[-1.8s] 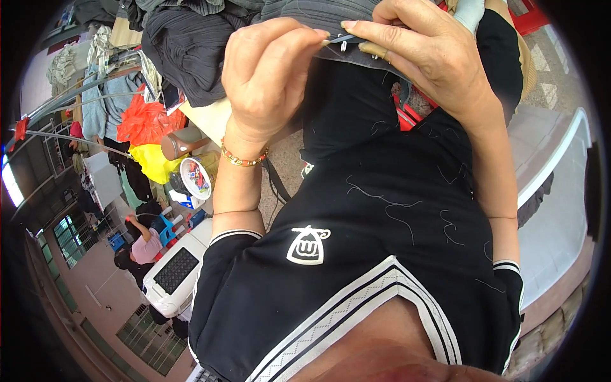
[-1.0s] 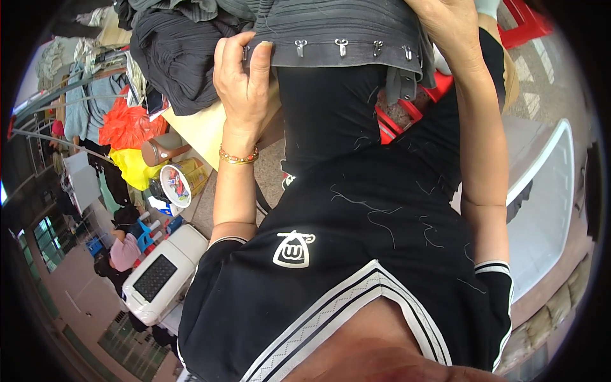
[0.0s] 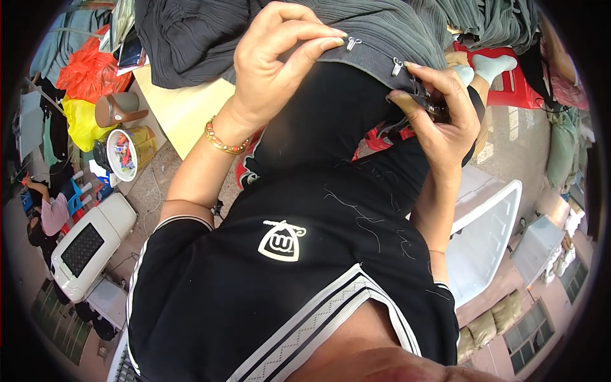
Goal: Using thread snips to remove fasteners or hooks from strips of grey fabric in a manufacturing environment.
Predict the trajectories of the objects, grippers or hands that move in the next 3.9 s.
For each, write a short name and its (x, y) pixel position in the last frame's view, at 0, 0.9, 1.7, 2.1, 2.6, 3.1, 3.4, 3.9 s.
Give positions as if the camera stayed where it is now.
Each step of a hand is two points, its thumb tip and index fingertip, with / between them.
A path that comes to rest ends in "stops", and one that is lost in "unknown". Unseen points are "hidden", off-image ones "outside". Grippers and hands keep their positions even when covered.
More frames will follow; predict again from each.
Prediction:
thread snips: (430, 97) (385, 45) (440, 61) (441, 85) (433, 81) (427, 82) (428, 84) (455, 94)
grey ribbed garment with metal hooks: (370, 38) (360, 36) (391, 47) (406, 58) (405, 56) (404, 52) (405, 52) (416, 65)
left hand: (324, 41)/(330, 34) (319, 36)/(320, 36) (356, 52)/(355, 31) (371, 48)/(385, 40) (374, 55)/(393, 41) (371, 41)/(381, 39) (376, 42)/(382, 37) (378, 46)/(389, 42)
right hand: (391, 98)/(407, 68) (388, 62)/(372, 29) (427, 72)/(428, 41) (420, 95)/(427, 61) (416, 92)/(425, 55) (414, 92)/(421, 58) (415, 90)/(422, 54) (432, 87)/(438, 64)

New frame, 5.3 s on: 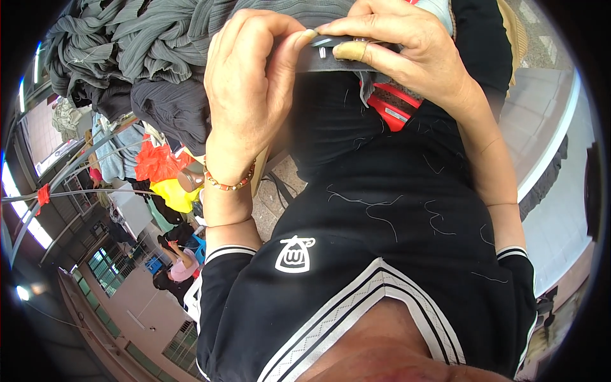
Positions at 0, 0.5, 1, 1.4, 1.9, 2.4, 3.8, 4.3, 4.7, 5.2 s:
thread snips: (351, 40) (405, 17) (411, 25) (415, 40) (404, 44) (421, 43) (358, 28) (314, 53) (284, 67) (359, 20)
grey ribbed garment with metal hooks: (317, 23) (302, 33) (343, 33) (350, 35) (352, 36) (349, 33) (293, 53) (275, 63) (256, 77) (298, 60)
left hand: (305, 37)/(293, 33) (195, 86)/(223, 90) (330, 53)/(336, 34) (327, 53)/(333, 41) (335, 52)/(337, 28) (320, 47)/(325, 36) (248, 72)/(247, 52) (257, 60)/(247, 57) (243, 87)/(226, 92) (259, 137)/(248, 127)
right hand: (343, 50)/(325, 24) (377, 29)/(366, 3) (384, 35)/(376, 9) (389, 48)/(379, 23) (384, 53)/(374, 26) (393, 53)/(387, 21) (345, 46)/(324, 13) (325, 68)/(284, 40) (292, 88)/(260, 57) (334, 42)/(313, 6)

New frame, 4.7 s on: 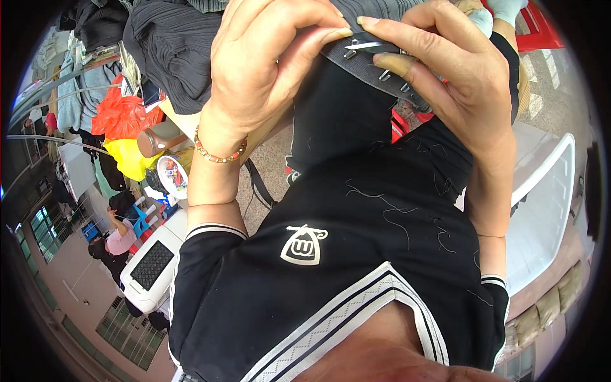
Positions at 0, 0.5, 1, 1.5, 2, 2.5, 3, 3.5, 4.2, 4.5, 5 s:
thread snips: (390, 47) (466, 49) (446, 82) (445, 48) outside (459, 51) (435, 49) (476, 62) (462, 87) (473, 86) (452, 92)
grey ribbed garment with metal hooks: (361, 40) (388, 46) (396, 54) (374, 2) (398, 14) (408, 38) (402, 44) (422, 54) (421, 59) (432, 62) (425, 63)
left hand: (342, 41)/(325, 35) (349, 110)/(324, 91) (349, 50)/(379, 39) (376, 75)/(377, 65) (330, 38)/(346, 30) (363, 10)/(368, 3) (366, 7)/outside (387, 59)/(407, 36) (387, 52)/(408, 49) (391, 49)/(409, 45) (397, 42)/(404, 35)
right hand: (382, 71)/(370, 22) (432, 51)/(435, 12) (418, 87)/(419, 47) (426, 53)/(430, 32) outside (438, 62)/(441, 18) (420, 62)/(417, 23) (448, 63)/(451, 34) (438, 93)/(444, 61) (444, 88)/(457, 56) (435, 101)/(443, 61)

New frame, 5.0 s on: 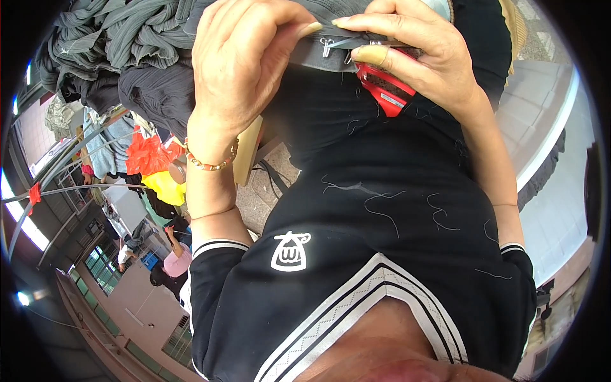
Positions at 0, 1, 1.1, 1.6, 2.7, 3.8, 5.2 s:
thread snips: (372, 41) (391, 11) (388, 2) hidden outside (333, 20) (362, 8)
grey ribbed garment with metal hooks: (329, 29) (298, 27) (289, 29) (250, 33) (288, 13) (267, 19) (291, 5)
left hand: (297, 26)/(295, 17) (236, 40)/(224, 26) (223, 50)/(214, 35) (213, 80)/(205, 77) (253, 43)/(250, 15) (241, 33)/(217, 40) outside
right hand: (360, 60)/(342, 17) (354, 26)/(356, 7) (352, 12)/(357, 5) outside outside (334, 39)/(295, 6) (353, 33)/(323, 2)

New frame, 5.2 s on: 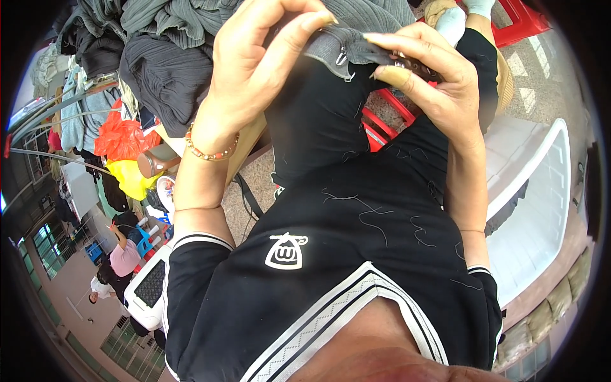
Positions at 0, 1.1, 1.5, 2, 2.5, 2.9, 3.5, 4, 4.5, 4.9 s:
thread snips: (401, 61) (394, 79) (431, 87) (420, 88) (376, 73) (404, 55) (381, 95) (385, 86) (380, 80) (374, 75)
grey ribbed garment with metal hooks: (346, 36) (319, 34) (361, 55) (357, 57) (339, 55) (345, 56) (343, 59) (341, 56) (333, 53) (329, 52)
left hand: (320, 16)/(322, 17) (226, 8)/outside (322, 58)/(331, 32) (317, 56)/(335, 37) (319, 52)/(337, 29) (322, 53)/(335, 28) (323, 89)/(335, 35) (313, 82)/(323, 28) unknown
right hand: (383, 78)/(373, 45) (382, 79)/(376, 65) (424, 89)/(410, 73) (395, 88)/(392, 64) (370, 87)/(363, 52) (383, 67)/(390, 29) (362, 100)/(366, 77) (366, 98)/(363, 61) (360, 90)/(354, 54) (357, 80)/(351, 48)

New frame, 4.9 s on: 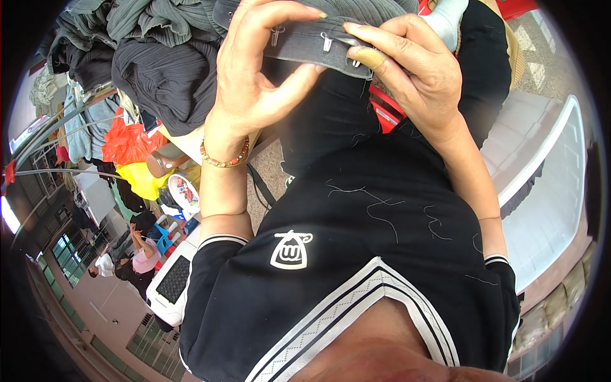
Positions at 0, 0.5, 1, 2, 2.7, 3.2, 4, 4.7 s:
thread snips: (377, 50) (466, 11) (456, 6) outside (430, 3) (427, 2) outside hidden
grey ribbed garment with metal hooks: (325, 29) outside outside (384, 4) outside outside (368, 0) outside
left hand: (319, 59)/(307, 3) outside outside outside outside outside outside outside
right hand: (359, 57)/(349, 23) (454, 25)/outside (418, 2)/outside outside (400, 12)/outside (399, 11)/outside outside (525, 21)/(520, 7)

